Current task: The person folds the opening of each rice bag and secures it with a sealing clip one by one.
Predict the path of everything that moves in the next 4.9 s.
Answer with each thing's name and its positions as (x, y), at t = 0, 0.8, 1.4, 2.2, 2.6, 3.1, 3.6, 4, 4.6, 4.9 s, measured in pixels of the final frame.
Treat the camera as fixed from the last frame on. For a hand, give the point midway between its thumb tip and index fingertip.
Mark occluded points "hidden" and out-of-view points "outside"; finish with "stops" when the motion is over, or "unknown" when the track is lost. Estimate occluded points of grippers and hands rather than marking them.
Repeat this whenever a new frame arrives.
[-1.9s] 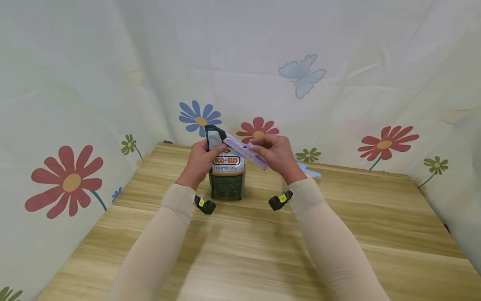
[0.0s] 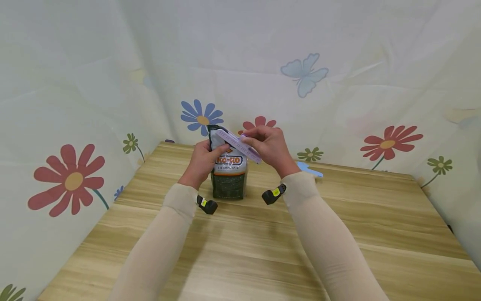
green and silver KO-KO rice bag: (228, 169) (229, 168) (228, 168) (228, 168) (228, 168) (228, 167) (229, 167) (231, 169) (244, 172) (251, 175)
purple sealing clip: (238, 145) (233, 142) (231, 140) (231, 139) (231, 137) (231, 137) (231, 137) (233, 138) (251, 137) (258, 138)
left hand: (225, 145) (226, 145) (226, 144) (226, 143) (225, 144) (222, 158) (220, 166) (223, 167) (235, 169) (242, 170)
right hand: (238, 139) (234, 135) (231, 133) (232, 131) (240, 134) (241, 158) (234, 165) (235, 166) (248, 169) (255, 171)

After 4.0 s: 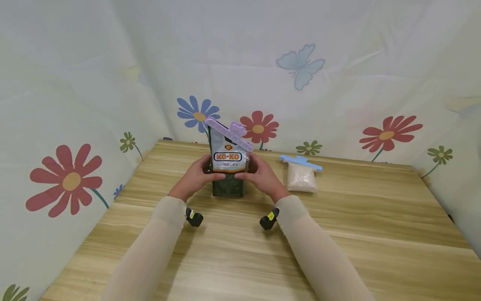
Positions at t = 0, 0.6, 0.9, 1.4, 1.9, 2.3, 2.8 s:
green and silver KO-KO rice bag: (228, 166) (242, 168) (249, 171) (257, 179) (256, 182) stops
purple sealing clip: (230, 134) (248, 133) (255, 133) (262, 144) (263, 150) (264, 155) (263, 158)
left hand: (220, 164) (233, 165) (240, 166) (247, 172) (247, 175) stops
right hand: (233, 163) (245, 165) (253, 167) (260, 172) (262, 175) stops

